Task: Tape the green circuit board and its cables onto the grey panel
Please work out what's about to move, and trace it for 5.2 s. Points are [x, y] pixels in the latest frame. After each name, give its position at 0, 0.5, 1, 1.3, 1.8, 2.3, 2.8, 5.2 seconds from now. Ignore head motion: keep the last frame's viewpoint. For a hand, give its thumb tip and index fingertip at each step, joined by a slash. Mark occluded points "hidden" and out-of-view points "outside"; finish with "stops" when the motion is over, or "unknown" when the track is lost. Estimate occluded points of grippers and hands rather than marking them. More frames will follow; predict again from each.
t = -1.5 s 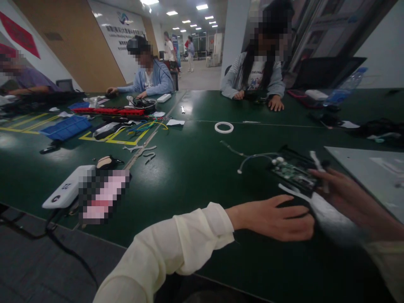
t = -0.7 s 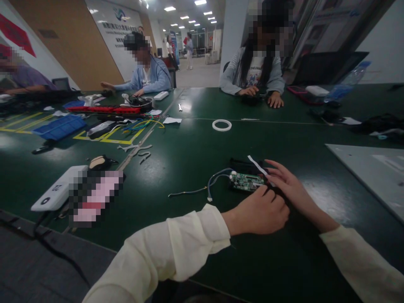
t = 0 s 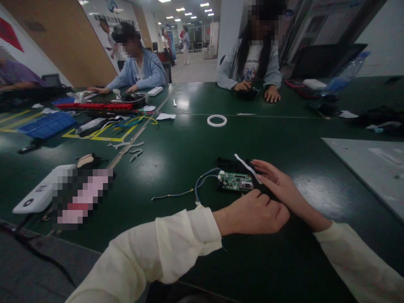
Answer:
white tape strip: hidden [256, 201] [261, 171] [265, 175] [263, 199] [262, 199] [260, 199] [269, 200]
left hand: [282, 215]/[277, 211] [279, 175]/[280, 185] [262, 159]/[266, 159] [259, 166]/[259, 166] [265, 199]/[247, 202] [256, 198]/[245, 204] [256, 200]/[245, 207] [263, 201]/[247, 207]
right hand: [257, 175]/[253, 162] [264, 173]/[259, 162] [260, 179]/[255, 176] [269, 175]/[270, 186] [268, 197]/[266, 206] [262, 198]/[266, 205] [262, 200]/[270, 207] unknown

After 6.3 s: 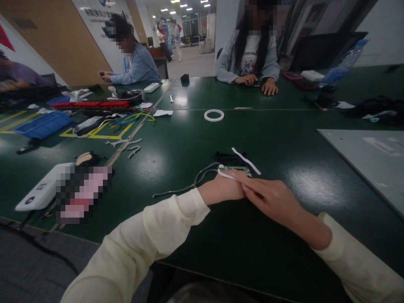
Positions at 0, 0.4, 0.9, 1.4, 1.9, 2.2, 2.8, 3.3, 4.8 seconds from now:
green circuit board with cables on black bracket: [237, 169] [237, 169] [239, 175] [239, 173] [238, 167] [237, 170] [237, 171] [238, 172] [244, 184]
grey panel: [371, 162] [371, 162] [382, 165] [382, 172] [377, 179] [375, 183] [370, 192] [349, 217] hidden
white tape strip: [246, 161] [246, 161] [246, 161] [245, 160] [244, 153] [244, 156] [246, 158] [248, 162] [258, 174]
white tape strip: [258, 190] [257, 190] [256, 190] [256, 190] [255, 181] [254, 185] [254, 188] [253, 192] [257, 210]
white tape strip: [228, 176] [229, 165] [226, 170] [223, 167] [218, 159] [219, 160] [219, 161] [218, 161] [228, 174]
left hand: [243, 190]/[241, 191] [254, 174]/[238, 181] [233, 185]/[236, 169] [234, 185]/[238, 168] [232, 178]/[234, 162] [232, 181]/[236, 163] [231, 182]/[235, 165] [229, 183]/[236, 168] [232, 195]/[247, 178]
right hand: [247, 188]/[233, 178] [286, 157]/[284, 143] [314, 157]/[327, 150] [310, 152]/[315, 143] [309, 154]/[312, 144] unknown

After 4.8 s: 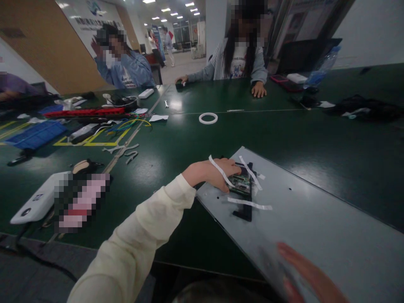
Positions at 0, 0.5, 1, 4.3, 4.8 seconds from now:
grey panel: hidden [318, 244] [318, 244] [229, 173] [229, 178]
white tape strip: [222, 172] [208, 147] [193, 150] hidden hidden
left hand: [228, 192]/[241, 175] [234, 150]/[231, 148] [235, 153]/[233, 150] unknown

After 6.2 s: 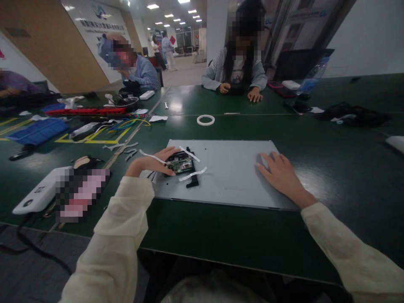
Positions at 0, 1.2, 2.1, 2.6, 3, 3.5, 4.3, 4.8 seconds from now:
green circuit board with cables on black bracket: [180, 164] [229, 167] stops
white tape strip: [189, 153] [238, 155] [233, 153] [232, 156] [233, 157] [233, 158] [235, 158] [237, 156]
white tape strip: [193, 174] [244, 179] [241, 177] [242, 179] stops
white tape strip: [153, 157] [204, 164] [202, 165] [205, 173] [203, 173] stops
left hand: [175, 174]/[180, 150] [224, 176]/[232, 157] [222, 175]/[228, 158] [220, 177]/[225, 161] [219, 176]/[222, 162] [219, 177]/[223, 163] stops
right hand: [259, 166]/[260, 155] [260, 166]/[261, 155] [257, 160]/[258, 150] [258, 159]/[259, 149] [257, 163]/[256, 152] [246, 155]/[245, 146] [248, 156]/[245, 151] [246, 156]/[242, 151]

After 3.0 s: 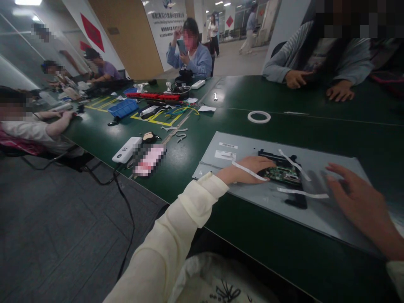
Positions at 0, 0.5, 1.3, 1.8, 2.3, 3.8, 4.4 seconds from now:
white tape strip: [303, 194] [301, 194] [304, 195] [304, 193] [303, 191] [297, 188] [296, 188]
white tape strip: [250, 172] [249, 171] [247, 171] [248, 171] [248, 169] [267, 165] [267, 165]
left hand: [270, 180]/[277, 166] [269, 181]/[278, 168] [272, 183]/[281, 170] [273, 181]/[282, 169] [271, 178]/[282, 167] [284, 162]/[288, 158] [284, 161]/[286, 158]
right hand: [329, 180]/[328, 167] [314, 166]/[313, 155] [316, 169]/[311, 162] [313, 168]/[307, 161] [313, 168]/[305, 161] [308, 170]/[304, 164] [305, 164]/[304, 163]

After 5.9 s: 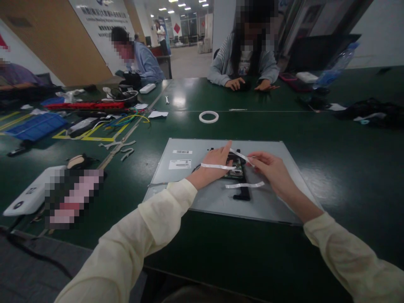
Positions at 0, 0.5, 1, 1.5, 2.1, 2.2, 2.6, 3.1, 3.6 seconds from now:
white tape strip: [245, 185] [245, 185] [245, 185] [245, 185] [245, 185] [245, 185] [245, 185] [238, 185] [240, 179]
white tape strip: [218, 167] [218, 167] [219, 168] [220, 167] [219, 167] [219, 167] [219, 167] [218, 167] [214, 160]
left hand: [231, 160]/[231, 142] [231, 161]/[235, 154] [231, 161]/[235, 154] [231, 161]/[235, 153] [230, 161]/[234, 153] [230, 161]/[234, 153] [230, 161]/[232, 152] [230, 160]/[232, 153] [232, 150]/[234, 143]
right hand: [248, 159]/[248, 157] [250, 161]/[250, 160] [250, 162]/[250, 160] [247, 163]/[247, 162] [251, 168]/[254, 166] [253, 170]/[254, 167] [249, 176]/[246, 180] [248, 182]/[250, 186] [252, 174]/[256, 182]

